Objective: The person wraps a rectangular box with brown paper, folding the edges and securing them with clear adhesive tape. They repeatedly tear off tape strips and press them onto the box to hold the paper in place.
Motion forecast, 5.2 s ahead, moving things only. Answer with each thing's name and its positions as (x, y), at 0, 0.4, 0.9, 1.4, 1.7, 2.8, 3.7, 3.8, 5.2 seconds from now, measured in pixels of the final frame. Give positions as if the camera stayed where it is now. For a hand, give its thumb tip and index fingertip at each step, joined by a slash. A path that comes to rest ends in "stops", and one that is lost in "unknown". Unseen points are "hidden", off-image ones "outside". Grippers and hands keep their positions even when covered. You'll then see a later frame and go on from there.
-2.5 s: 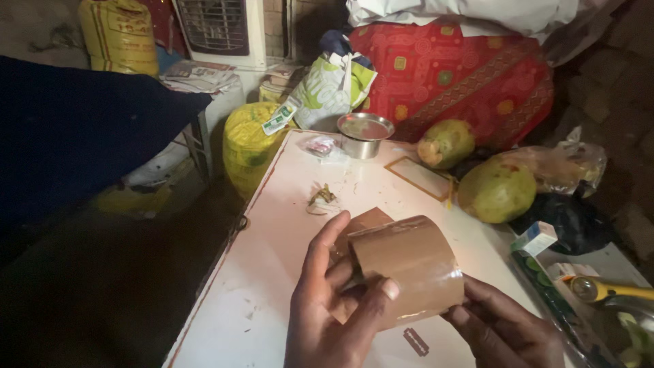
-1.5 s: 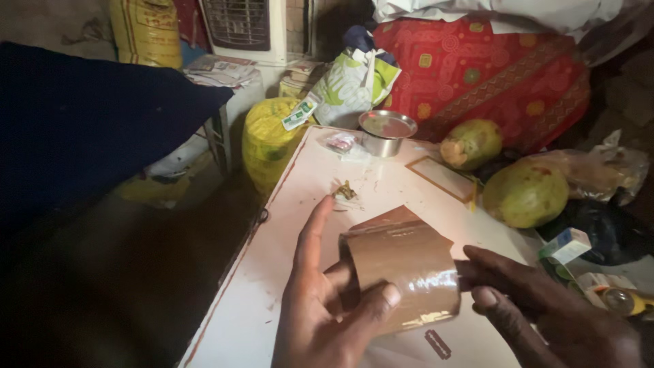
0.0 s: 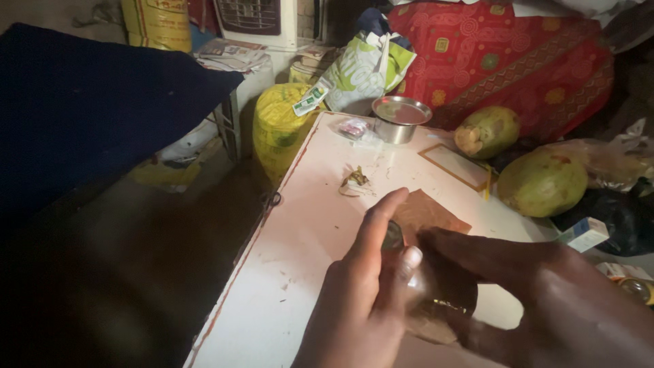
roll of brown packing tape: (429, 288) (428, 285) (408, 262) (405, 260) (408, 267) (404, 275) (412, 280) (408, 283) (390, 275)
left hand: (416, 255)/(401, 196) (412, 261)/(399, 205) (399, 244)/(372, 189) (413, 283)/(362, 179) (415, 292)/(371, 185) (409, 295)/(363, 191) (413, 305)/(373, 197) (410, 306)/(366, 199) (390, 300)/(348, 201)
right hand: (463, 315)/(438, 236) (457, 311)/(433, 237) (463, 287)/(454, 260) (479, 322)/(456, 293) (457, 283)/(468, 270) (471, 284)/(459, 258) (466, 279)/(474, 254) (475, 275)/(472, 256) (456, 281)/(470, 262)

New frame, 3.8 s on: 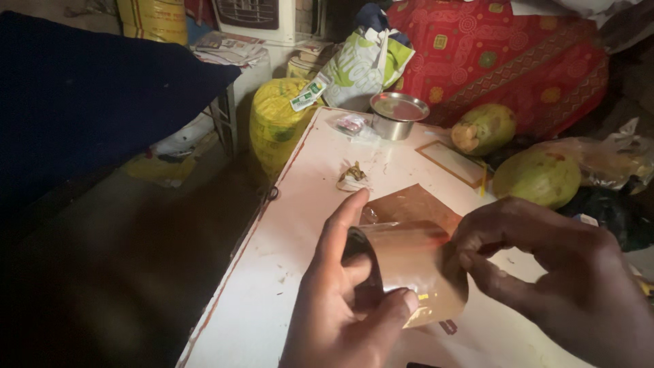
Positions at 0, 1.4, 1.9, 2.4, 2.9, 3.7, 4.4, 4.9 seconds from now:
roll of brown packing tape: (407, 274) (389, 266) (308, 285) (305, 302) (307, 309) stops
strip of brown tape: hidden hidden (477, 234) (463, 230) (433, 255) (428, 256) (428, 259) (424, 261)
left hand: (407, 298)/(363, 191) (386, 292)/(345, 193) (310, 308)/(303, 232) (330, 333)/(337, 272) (410, 284)/(404, 253) (429, 272)/(427, 247) (428, 271)/(419, 246) (420, 270)/(411, 245)
right hand: (471, 267)/(468, 248) (452, 273)/(465, 255) (503, 224)/(496, 211) (501, 233)/(493, 218) (471, 251)/(464, 239) (446, 267)/(438, 243) (444, 269)/(429, 255) (439, 277)/(433, 262)

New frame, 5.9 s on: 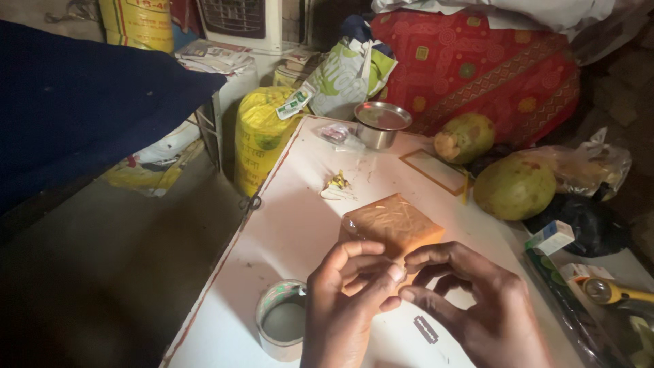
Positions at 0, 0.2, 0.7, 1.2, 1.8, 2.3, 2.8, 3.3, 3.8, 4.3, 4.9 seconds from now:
left hand: (396, 272)/(383, 251) (400, 277)/(387, 260) (397, 280)/(383, 260) (400, 280)/(384, 262) (396, 280)/(377, 261) (401, 285)/(386, 270) (390, 286)/(372, 267) (400, 282)/(404, 282) (388, 279)/(393, 273) (402, 284)/(404, 284) (406, 294)/(410, 290)
right hand: (409, 294)/(411, 261) (414, 290)/(416, 270) (419, 290)/(416, 275) (416, 296)/(421, 278) (433, 290)/(428, 285) (411, 294)/(418, 283) (430, 290)/(426, 283) (417, 296)/(421, 282) (420, 293)/(422, 279) (416, 297)/(420, 281) (429, 297)/(423, 290)

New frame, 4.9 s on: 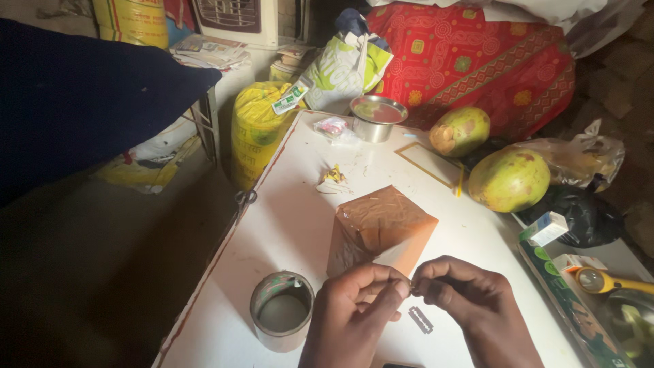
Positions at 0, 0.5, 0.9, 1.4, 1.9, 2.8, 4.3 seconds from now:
strip of brown tape: (398, 260) (395, 260) (395, 257) (386, 254) (383, 242) (376, 248) (374, 245)
left hand: (404, 286)/(408, 283) (403, 289)/(401, 289) (390, 275)/(393, 273) (383, 250)/(385, 244) (378, 228)/(372, 234) (380, 237)/(367, 232) (373, 231)/(355, 238)
right hand: (427, 290)/(421, 283) (419, 300)/(419, 290) (419, 284)/(415, 281) (404, 258)/(400, 251) (397, 237)/(403, 229) (389, 244)/(401, 232) (390, 238)/(397, 230)

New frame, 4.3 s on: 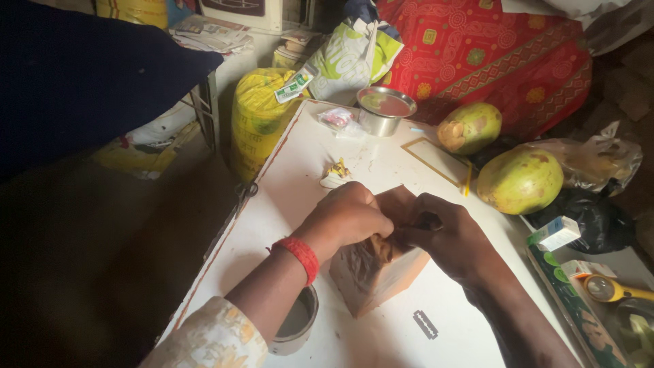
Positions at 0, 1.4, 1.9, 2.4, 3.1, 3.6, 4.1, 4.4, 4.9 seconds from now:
roll of brown packing tape: (292, 319) (292, 319) (292, 319) (292, 319) (292, 319) (310, 293) (358, 308) (358, 308) (352, 307)
left hand: (382, 230)/(363, 236) (380, 227)/(365, 229) (385, 227)/(374, 228) (384, 224)/(368, 228) (339, 253)/(312, 256) (303, 298)/(290, 294) (338, 302)/(343, 261) (351, 311)/(353, 267) (352, 307)/(357, 271)
right hand: (399, 237)/(406, 229) (411, 242)/(393, 231) (425, 257)/(405, 230) (430, 263)/(403, 230) (430, 269)/(398, 228) (442, 261)/(427, 224) (401, 301)/(396, 273) (385, 314)/(396, 277) (400, 288)/(401, 275)

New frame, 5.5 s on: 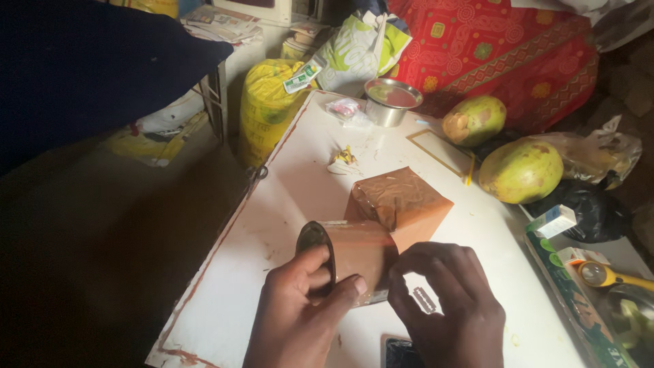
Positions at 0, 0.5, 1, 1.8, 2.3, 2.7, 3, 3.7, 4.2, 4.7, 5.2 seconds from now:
roll of brown packing tape: (348, 264) (363, 267) (361, 265) (355, 280) (352, 301) (346, 300) (337, 309) (343, 309) (347, 304) stops
razor blade: (424, 301) hidden hidden hidden hidden hidden hidden (422, 301) (423, 296) (429, 300) (384, 298)
left hand: (360, 283)/(363, 245) (369, 292)/(375, 252) (367, 289)/(371, 250) (363, 298)/(348, 266) (326, 275)/(324, 241) (344, 273)/(338, 267) (334, 274)/(334, 268) (348, 286)/(348, 287) (348, 279)/(344, 279) stops
right hand: (400, 274)/(404, 268) (411, 270)/(419, 259) (405, 281)/(408, 258) (405, 279)/(397, 267) (378, 276)/(369, 262) (359, 277)/(352, 266) (378, 282)/(374, 263) (410, 297)/(412, 286) (431, 300)/(426, 294) (427, 304)/(427, 296) (403, 297)/(397, 296)

